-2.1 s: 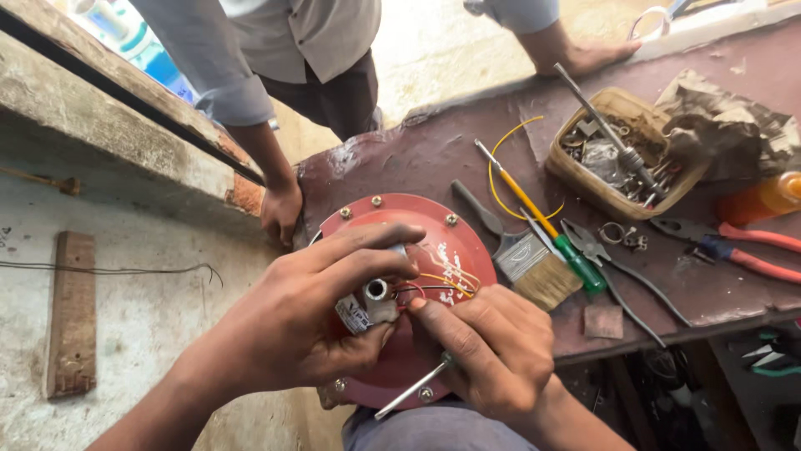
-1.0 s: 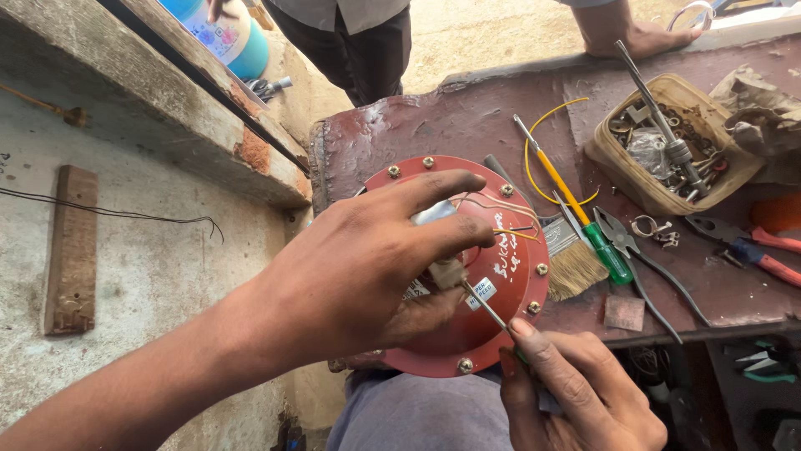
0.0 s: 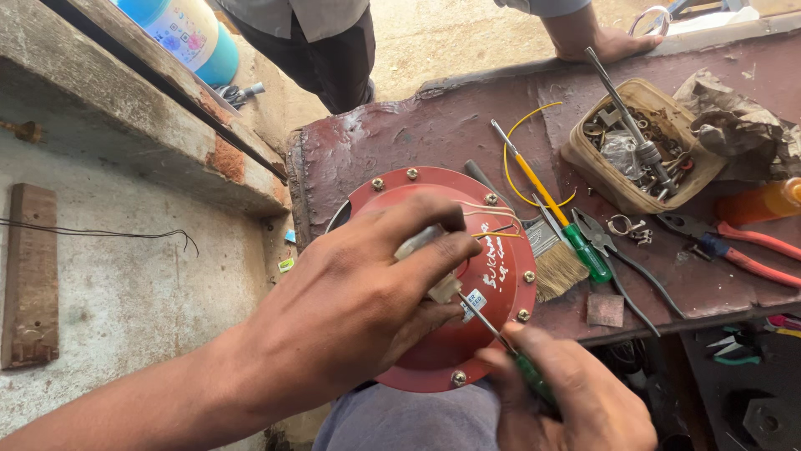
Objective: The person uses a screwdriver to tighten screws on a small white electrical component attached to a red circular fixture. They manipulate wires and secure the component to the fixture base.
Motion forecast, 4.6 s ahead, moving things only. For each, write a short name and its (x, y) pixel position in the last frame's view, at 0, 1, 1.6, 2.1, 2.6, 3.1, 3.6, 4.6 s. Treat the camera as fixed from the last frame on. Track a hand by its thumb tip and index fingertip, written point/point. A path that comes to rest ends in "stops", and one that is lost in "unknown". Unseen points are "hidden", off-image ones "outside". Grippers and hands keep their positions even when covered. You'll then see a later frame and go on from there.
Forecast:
red round fan motor with capacitor, white connector and wires: (429, 278) (437, 273) (435, 267) (438, 265) (427, 266) (417, 263) (405, 265) (456, 255)
small green-handled screwdriver: (511, 350) (505, 335) (497, 316) (495, 317) (497, 309) (497, 306) (483, 306) (484, 305)
left hand: (452, 315)/(471, 240) (456, 307)/(475, 227) (456, 292)/(471, 227) (455, 290)/(475, 226) (439, 297)/(473, 221) (443, 287)/(469, 213) (440, 293)/(460, 220) (458, 291)/(484, 216)
right hand: (487, 345)/(520, 326) (494, 321)/(512, 312) (495, 323)/(511, 307) (513, 335)/(514, 310) (505, 335)/(510, 306) (518, 328)/(516, 296) (517, 328)/(498, 293) (492, 320)/(500, 286)

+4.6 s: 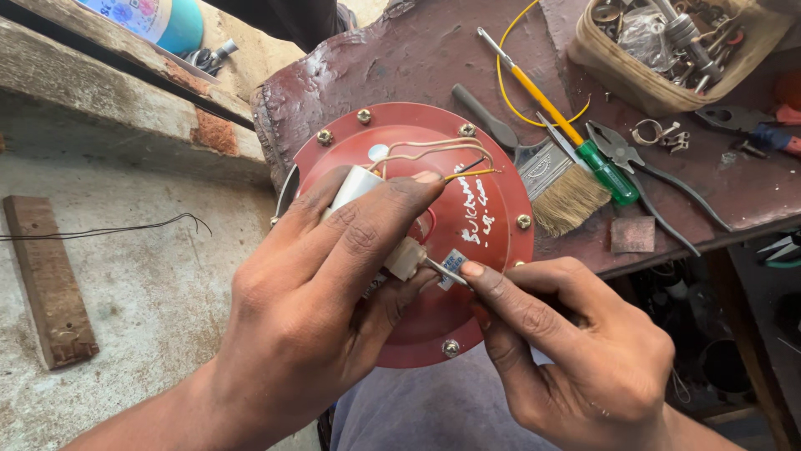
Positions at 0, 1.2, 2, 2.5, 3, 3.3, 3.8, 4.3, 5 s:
red round fan motor with capacitor, white connector and wires: (404, 234) (413, 236) (410, 249) (376, 256) (386, 253) (405, 252) (424, 237) (434, 226) (428, 211)
small green-handled screwdriver: (466, 283) (488, 309) hidden hidden hidden hidden hidden hidden hidden
left hand: (423, 276)/(427, 177) (416, 277)/(423, 170) (412, 300)/(435, 197) (491, 302)/(455, 278) (424, 313)/(431, 292) (449, 315)/(433, 296) (430, 291)/(409, 216) (439, 280)/(412, 213) (398, 256)/(422, 182)
right hand: (481, 298)/(480, 260) (483, 305)/(504, 278) (504, 211)/(515, 186) (511, 279)/(488, 258) (483, 299)/(436, 274) (469, 293)/(445, 270) (460, 258)/(458, 232) (461, 267)/(459, 234) (453, 226)/(440, 203)

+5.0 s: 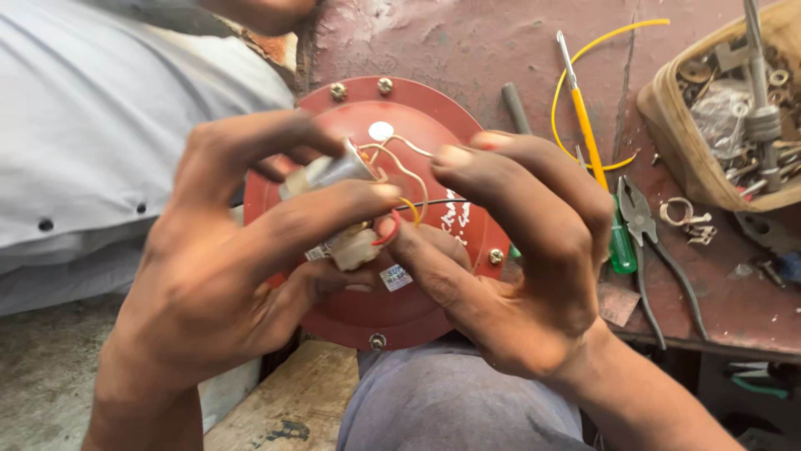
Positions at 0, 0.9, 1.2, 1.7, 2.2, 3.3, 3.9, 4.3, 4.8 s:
red round fan motor with capacitor, white connector and wires: (379, 213) (360, 220) (353, 226) (353, 218) (347, 217) (348, 228) (349, 241) (345, 241) (343, 244)
small green-handled screwdriver: hidden hidden hidden (464, 292) (444, 300) (429, 302) (466, 324) (432, 294) (426, 293)
left hand: (338, 241)/(379, 183) (400, 275)/(409, 191) (403, 267)/(396, 202) (391, 255)/(395, 197) (395, 269)/(393, 195) (385, 270)/(393, 200) (390, 274)/(401, 212) (387, 273)/(396, 204) (382, 251)/(404, 212)
right hand: (402, 237)/(389, 213) (531, 246)/(533, 219) (496, 240)/(508, 229) (485, 314)/(483, 276) (467, 327)/(456, 288) (422, 302)/(425, 270) (454, 324)/(441, 294) (473, 330)/(448, 282) (451, 317)/(443, 280)

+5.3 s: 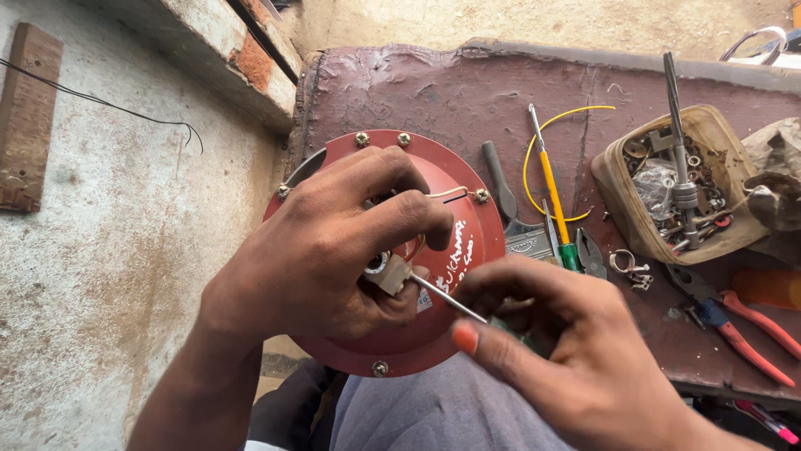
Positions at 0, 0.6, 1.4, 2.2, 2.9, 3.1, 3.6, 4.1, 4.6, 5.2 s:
red round fan motor with capacitor, white connector and wires: (384, 253) (386, 253) (399, 243) (398, 242) (402, 246) (410, 247) (398, 256) (378, 265) (378, 265) (401, 260)
small green-handled screwdriver: (487, 323) (471, 303) (468, 301) (488, 302) (497, 301) (513, 305) (509, 302) (500, 341) stops
left hand: (419, 269)/(451, 224) (432, 275)/(458, 216) (424, 287)/(441, 196) (421, 288)/(442, 182) (431, 289)/(437, 172) (432, 284)/(419, 160) (399, 290)/(378, 185) (484, 340)/(419, 316) (445, 325)/(425, 303) (433, 318)/(370, 277)
right hand: (463, 334)/(462, 296) (468, 321)/(456, 304) (464, 302)/(463, 265) (470, 311)/(484, 276) (487, 308)/(493, 284) (527, 318)/(538, 285) (515, 281)/(527, 267) (495, 260)/(478, 250) (473, 309)/(441, 293) (440, 285)/(437, 268)

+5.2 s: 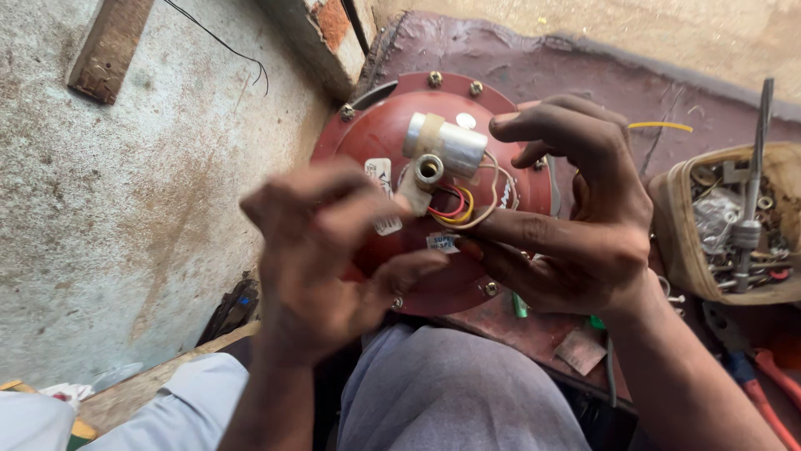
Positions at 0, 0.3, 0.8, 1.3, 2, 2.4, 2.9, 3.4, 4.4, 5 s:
red round fan motor with capacitor, white connector and wires: (432, 190) (443, 188) (454, 182) (448, 179) (438, 187) (432, 197) (439, 188) (440, 186) (450, 176) (450, 180)
small green-handled screwdriver: (519, 304) hidden hidden hidden hidden hidden hidden hidden (512, 263) (520, 267)
left hand: (445, 262)/(397, 197) (427, 223)/(419, 136) (438, 230)/(427, 135) (441, 226)/(423, 128) (431, 223)/(419, 105) (436, 245)/(558, 105) (415, 236)/(550, 161) (443, 232)/(524, 175) (455, 213)/(510, 163) (455, 215)/(512, 169)
right hand: (461, 232)/(464, 211) (472, 221)/(480, 202) (467, 225)/(471, 200) (464, 216)/(471, 192) (463, 204)/(463, 182) (463, 209)/(500, 182) (502, 225)/(508, 206) (499, 290)/(514, 256) (508, 276)/(511, 235) (493, 260)/(514, 239)

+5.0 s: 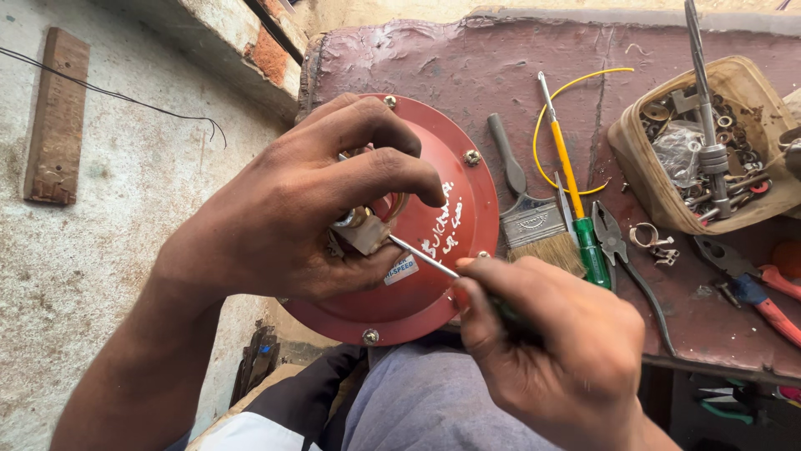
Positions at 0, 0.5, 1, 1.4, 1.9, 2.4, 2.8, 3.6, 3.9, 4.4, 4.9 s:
red round fan motor with capacitor, white connector and wires: (380, 220) (381, 220) (381, 218) (370, 215) (355, 211) (375, 213) (374, 217) (374, 223) (373, 227) (361, 246) (376, 230)
small green-handled screwdriver: (476, 288) (468, 289) (515, 269) (493, 175) (478, 181) (479, 193) (478, 180) (453, 286) (443, 277) (459, 288) (454, 279)
left hand: (404, 248)/(437, 191) (390, 244)/(428, 185) (397, 243)/(447, 144) (391, 254)/(444, 129) (391, 247)/(442, 132) (391, 251)/(444, 135) (403, 239)/(439, 133) (398, 245)/(447, 143) (400, 253)/(450, 150) (393, 275)/(455, 172) (409, 262)/(415, 195)
right hand: (456, 281)/(469, 254) (452, 289)/(455, 271) (482, 276)/(496, 254) (408, 225)/(426, 190) (398, 233)/(399, 197) (402, 238)/(408, 202) (408, 226)/(421, 210) (455, 295)/(468, 264) (450, 300)/(456, 262) (457, 300)/(452, 261) (457, 294)/(463, 263)

